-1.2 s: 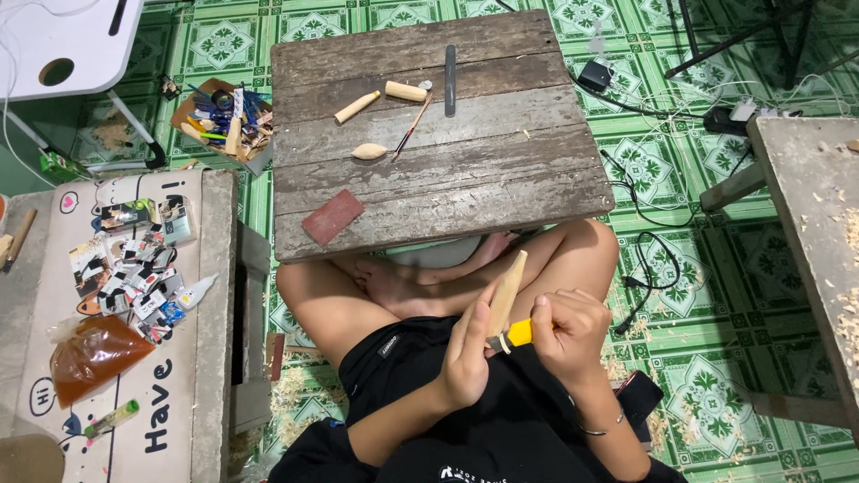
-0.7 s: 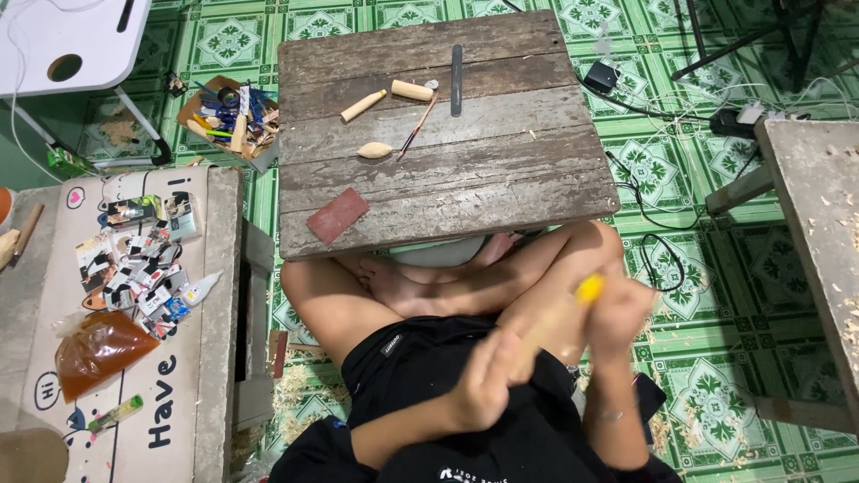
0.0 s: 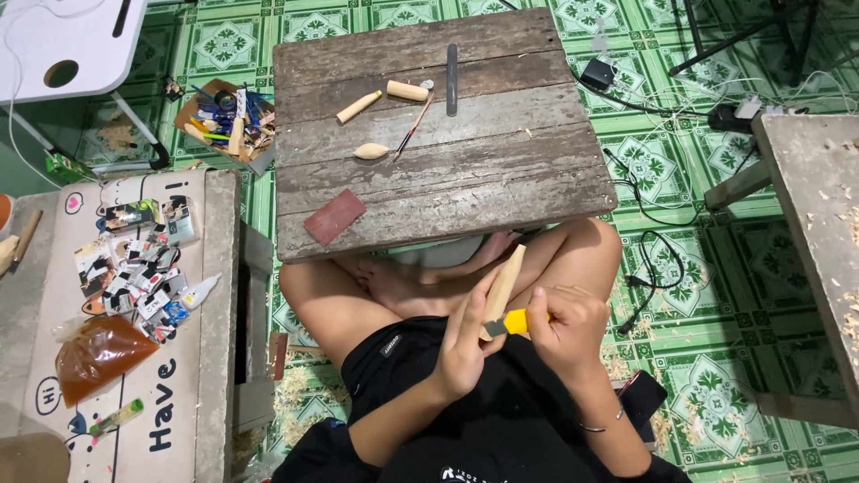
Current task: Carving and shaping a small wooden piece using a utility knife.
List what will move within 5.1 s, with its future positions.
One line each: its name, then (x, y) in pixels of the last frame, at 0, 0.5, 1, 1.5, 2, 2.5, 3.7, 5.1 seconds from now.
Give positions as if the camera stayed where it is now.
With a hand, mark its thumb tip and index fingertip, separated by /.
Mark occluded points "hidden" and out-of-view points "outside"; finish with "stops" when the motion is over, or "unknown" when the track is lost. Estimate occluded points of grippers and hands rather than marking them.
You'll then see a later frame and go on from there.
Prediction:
tapered light wooden piece: (502, 288) (509, 293) (504, 293) (506, 301) (517, 299) (520, 308) (524, 311) (528, 325)
yellow utility knife: (521, 322) (530, 326) (526, 323) (595, 279) (540, 319) (566, 297) (610, 270) (631, 296)
left hand: (479, 293)/(509, 262) (483, 305)/(507, 272) (481, 307)/(506, 268) (478, 311)/(504, 278) (493, 318)/(513, 284) (494, 321)/(521, 289) (499, 324)/(526, 297) (511, 348)/(518, 311)
right hand: (541, 287)/(546, 327) (549, 291)/(555, 332) (549, 289)/(551, 328) (619, 256)/(607, 303) (559, 285)/(553, 321) (588, 274)/(568, 302) (635, 250)/(616, 295) (640, 293)/(597, 314)

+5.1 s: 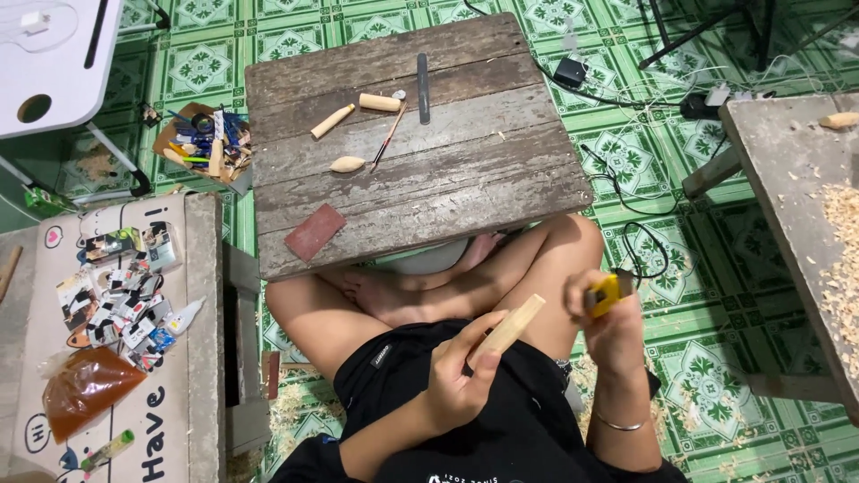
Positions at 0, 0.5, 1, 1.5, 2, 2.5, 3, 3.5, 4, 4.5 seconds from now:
tapered light wooden piece: (509, 329) (508, 317) (438, 219) (438, 218) (438, 218) (439, 187) stops
yellow utility knife: (607, 293) (590, 315) (561, 266) (547, 276) (503, 266) (519, 275) (516, 277) (480, 291) (558, 289) (801, 222)
left hand: (493, 353)/(498, 315) (493, 339)/(491, 310) (427, 225)/(426, 211) (423, 228)/(420, 208) (423, 225)/(424, 211) (418, 176)/(432, 170) (419, 182)/(427, 162) (455, 214)/(438, 175) (454, 209)/(449, 183) (462, 206)/(437, 163)
right hand: (614, 290)/(577, 313) (540, 309)/(526, 294) (532, 267)/(533, 250) (521, 275)/(519, 263) (495, 280)/(499, 258) (510, 288)/(515, 266) (508, 289)/(515, 264) (475, 306)/(474, 277) (560, 317)/(559, 284) (761, 245)/(796, 217)

